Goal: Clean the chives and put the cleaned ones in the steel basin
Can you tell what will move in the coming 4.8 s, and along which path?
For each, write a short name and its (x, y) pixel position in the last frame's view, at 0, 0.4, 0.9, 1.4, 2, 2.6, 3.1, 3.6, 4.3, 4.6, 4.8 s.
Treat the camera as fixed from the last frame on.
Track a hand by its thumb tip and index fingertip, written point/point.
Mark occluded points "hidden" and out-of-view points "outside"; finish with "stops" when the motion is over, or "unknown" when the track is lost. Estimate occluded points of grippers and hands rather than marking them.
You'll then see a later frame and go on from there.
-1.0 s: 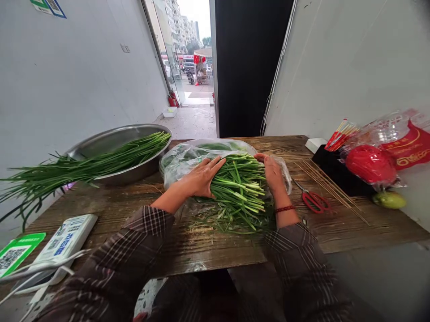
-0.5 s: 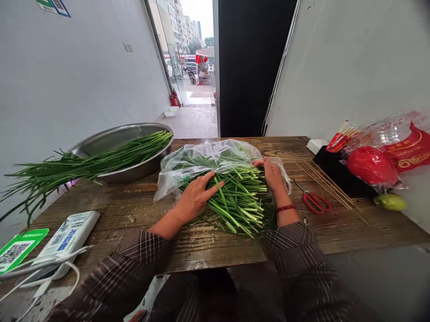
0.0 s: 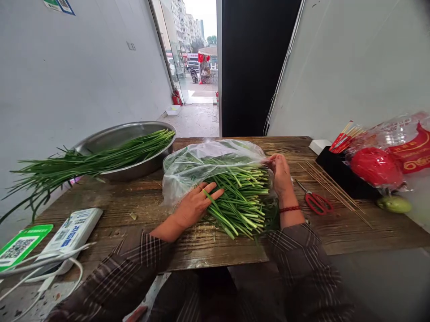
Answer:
large pile of chives: (232, 191) (235, 191) (223, 186) (222, 186) (229, 175) (230, 164) (227, 165) (228, 166) (222, 166) stops
translucent plastic bag: (198, 163) (200, 158) (204, 151) (201, 153) (194, 157) (194, 154) (188, 158) (189, 159) (185, 159) stops
heap of chive scraps: (269, 216) (269, 216) (269, 216) (269, 216) (269, 216) (269, 216) (283, 194) (287, 194) (287, 205) stops
left hand: (205, 201)/(222, 191) (213, 211)/(224, 177) (204, 148)/(206, 156) (194, 162)/(193, 151) (219, 195)/(227, 168) (228, 184)/(229, 159) (221, 191)/(228, 167) (215, 183)/(229, 172) (204, 166)/(207, 152) (197, 172)/(202, 157) (207, 187)/(213, 179)
right hand: (278, 158)/(265, 159) (264, 160)/(251, 164) (263, 160)/(253, 166) (261, 162)/(253, 166) (266, 159)/(259, 159) (259, 192)/(247, 182) (262, 197)/(260, 195) (272, 207)/(269, 204) (196, 286)/(190, 252) (226, 242)/(223, 217) (268, 209)/(269, 197)

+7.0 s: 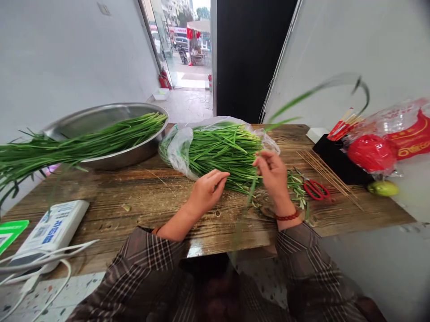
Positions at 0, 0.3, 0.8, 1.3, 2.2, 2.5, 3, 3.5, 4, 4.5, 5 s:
small bunch of chives: (259, 161) (230, 176) (225, 177) (226, 182) (226, 181) (225, 182) (219, 182) (223, 183) (224, 182) (208, 168) (206, 173)
left hand: (225, 180)/(231, 176) (224, 182)/(231, 173) (224, 180)/(229, 178) (231, 180)/(229, 186) (230, 179)/(229, 189) (228, 182)/(229, 192) (225, 181)/(224, 187) (228, 185)/(226, 189) (227, 182)/(223, 189) (210, 168)/(215, 170) (215, 170)/(217, 174)
right hand: (258, 158)/(257, 156) (235, 175)/(232, 173) (234, 176)/(234, 161) (232, 177)/(234, 159) (234, 177)/(228, 166) (259, 163)/(258, 157) (255, 169)/(248, 163) (238, 172)/(237, 174) (239, 172)/(238, 177) (241, 182)/(242, 186) (250, 196)/(250, 196)

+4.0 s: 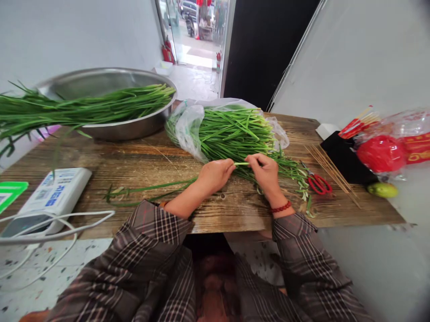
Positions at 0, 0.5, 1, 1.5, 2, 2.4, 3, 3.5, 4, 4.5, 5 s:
small bunch of chives: (232, 165) (217, 150) (215, 154) (225, 159) (218, 153) (221, 155) (210, 149) (214, 157) (216, 148) (209, 149) (219, 154)
left hand: (234, 166)/(229, 173) (220, 149)/(224, 152) (225, 152)/(226, 156) (232, 160)/(234, 165) (228, 152)/(223, 160) (232, 154)/(227, 163) (222, 149)/(218, 153) (218, 148)/(223, 143) (223, 149)/(222, 157) (212, 147)/(212, 143) (228, 153)/(227, 160)
right hand: (249, 157)/(246, 162) (249, 168)/(249, 172) (255, 183)/(254, 182) (246, 156)/(243, 157) (262, 136)/(256, 135) (239, 149)/(238, 154) (257, 139)/(255, 139) (245, 150)/(241, 152) (269, 135)/(263, 140) (258, 144)/(253, 149) (256, 169)/(256, 165)

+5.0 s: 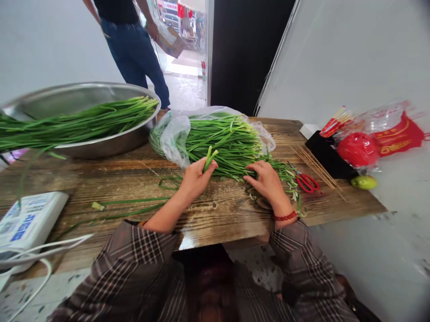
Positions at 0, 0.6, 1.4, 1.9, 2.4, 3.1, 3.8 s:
small bunch of chives: (207, 164) (207, 163) (212, 177) (202, 158) (202, 158) (201, 157) (220, 174)
left hand: (216, 162)/(216, 169) (213, 164)/(218, 164) (218, 179)/(217, 183) (210, 162)/(209, 169) (209, 161)/(212, 165) (209, 158)/(213, 162) (225, 175)/(221, 180)
right hand: (246, 174)/(246, 170) (246, 170)/(244, 171) (254, 171)/(251, 172) (297, 161)/(293, 160) (266, 171)/(260, 167) (252, 170)/(252, 169) (259, 163)/(256, 157)

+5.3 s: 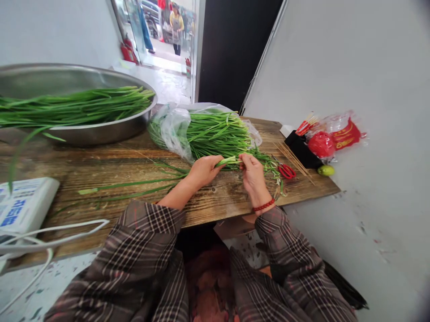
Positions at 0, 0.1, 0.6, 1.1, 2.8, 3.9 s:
small bunch of chives: (220, 163) (218, 161) (209, 149) (170, 139) (193, 145) (212, 163)
left hand: (225, 164)/(219, 170) (224, 162)/(218, 169) (215, 150)/(214, 158) (183, 131)/(185, 138) (201, 145)/(201, 149) (219, 164)/(211, 171)
right hand: (242, 155)/(239, 158) (253, 153)/(249, 157) (253, 175)/(247, 169) (252, 173)/(252, 168) (237, 162)/(235, 164) (225, 170)/(223, 170)

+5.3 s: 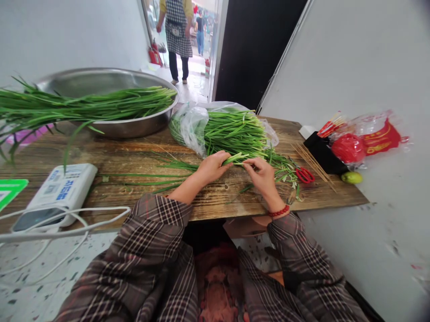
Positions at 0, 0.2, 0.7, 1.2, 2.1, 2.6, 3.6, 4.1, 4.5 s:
small bunch of chives: (228, 160) (231, 162) (217, 147) (212, 142) (228, 160) (230, 162) stops
left hand: (233, 164)/(228, 167) (234, 165)/(229, 169) (224, 148)/(219, 154) (221, 143)/(221, 149) (236, 161)/(233, 168) (239, 163)/(233, 170) (238, 165)/(228, 170) (238, 166)/(230, 170) (238, 166)/(232, 168)
right hand: (244, 164)/(242, 165) (246, 160)/(243, 162) (257, 165)/(255, 165) (262, 159)/(259, 162) (264, 157)/(257, 159) (249, 159)/(247, 161) (271, 155)/(264, 160) (252, 160)/(249, 163) (257, 161)/(251, 171)

